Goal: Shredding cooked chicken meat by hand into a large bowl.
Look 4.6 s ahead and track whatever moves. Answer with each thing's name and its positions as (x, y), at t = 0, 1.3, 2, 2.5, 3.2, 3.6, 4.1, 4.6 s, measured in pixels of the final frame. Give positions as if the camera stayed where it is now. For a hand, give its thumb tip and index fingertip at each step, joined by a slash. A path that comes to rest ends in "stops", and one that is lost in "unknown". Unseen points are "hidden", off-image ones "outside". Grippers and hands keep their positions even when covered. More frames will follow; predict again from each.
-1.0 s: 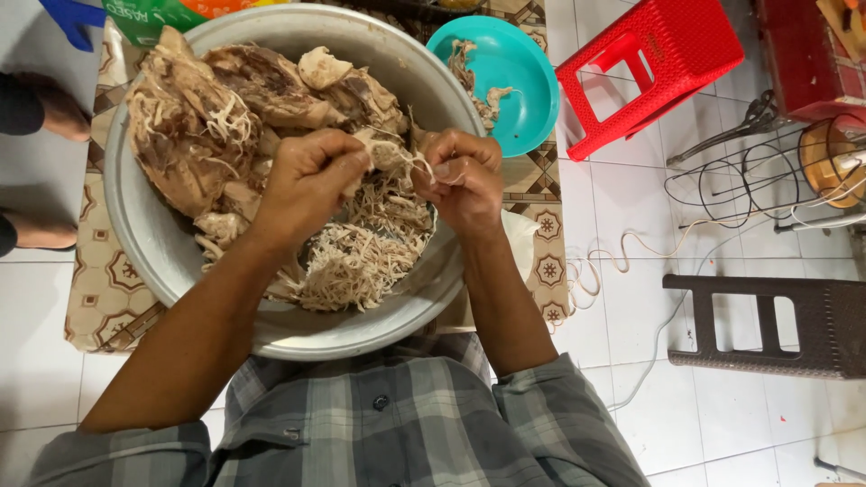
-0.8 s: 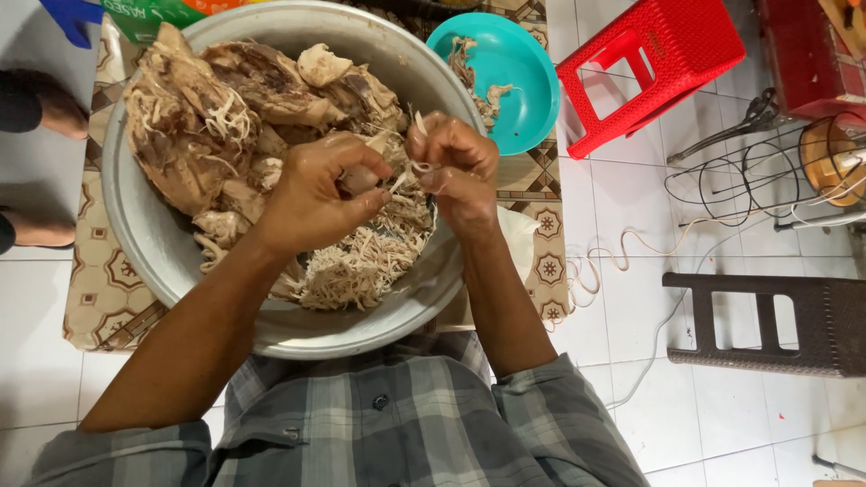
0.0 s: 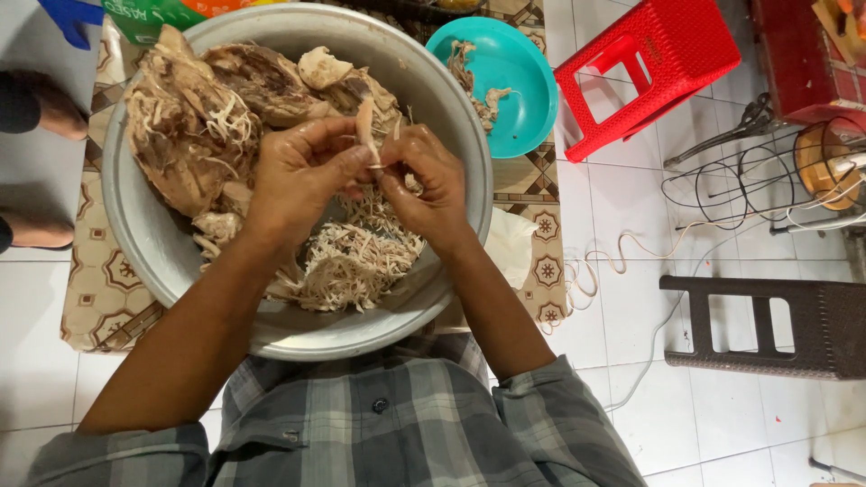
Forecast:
small pale piece of cooked chicken: (367, 133) (360, 156) (351, 159) (357, 178) (348, 168) (372, 153) (364, 156) (365, 142)
left hand: (370, 151)/(367, 127) (370, 169)/(371, 156) (352, 162)/(359, 164) (364, 137)/(373, 153) (357, 141)/(364, 142) (378, 153)/(370, 142) (374, 161)/(374, 168) (373, 146)/(374, 148)
right hand: (370, 164)/(376, 166) (364, 177)/(367, 169) (373, 164)/(373, 157) (390, 144)/(392, 136) (395, 153)/(392, 138) (381, 155)/(382, 148) (384, 164)/(385, 167) (383, 150)/(382, 152)

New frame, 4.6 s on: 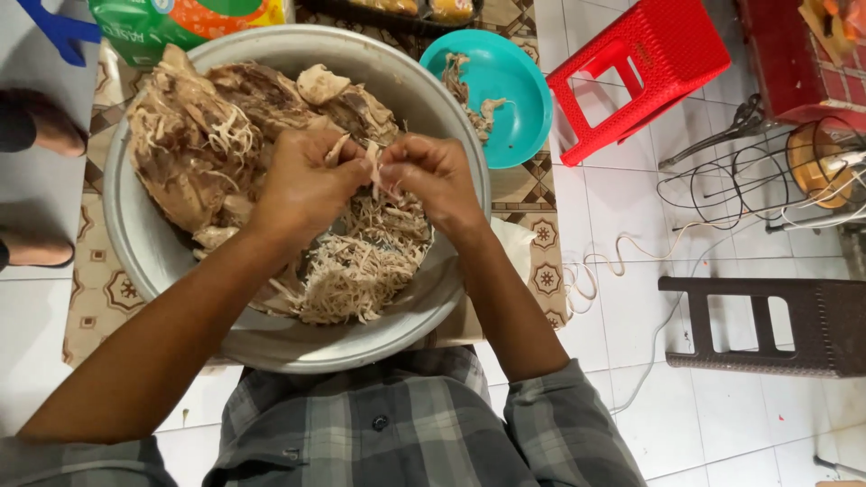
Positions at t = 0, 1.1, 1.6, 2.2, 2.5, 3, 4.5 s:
left hand: (371, 163)/(372, 165) (373, 179)/(372, 178) (355, 168)/(356, 170) (359, 168)/(362, 172) (362, 163)/(365, 168) (357, 156)/(357, 165) (353, 159)/(354, 158)
right hand: (380, 167)/(380, 170) (381, 178)/(380, 180) (384, 177)/(382, 176) (389, 172)/(393, 174) (380, 170)/(383, 170) (391, 157)/(390, 155) (375, 163)/(375, 166)

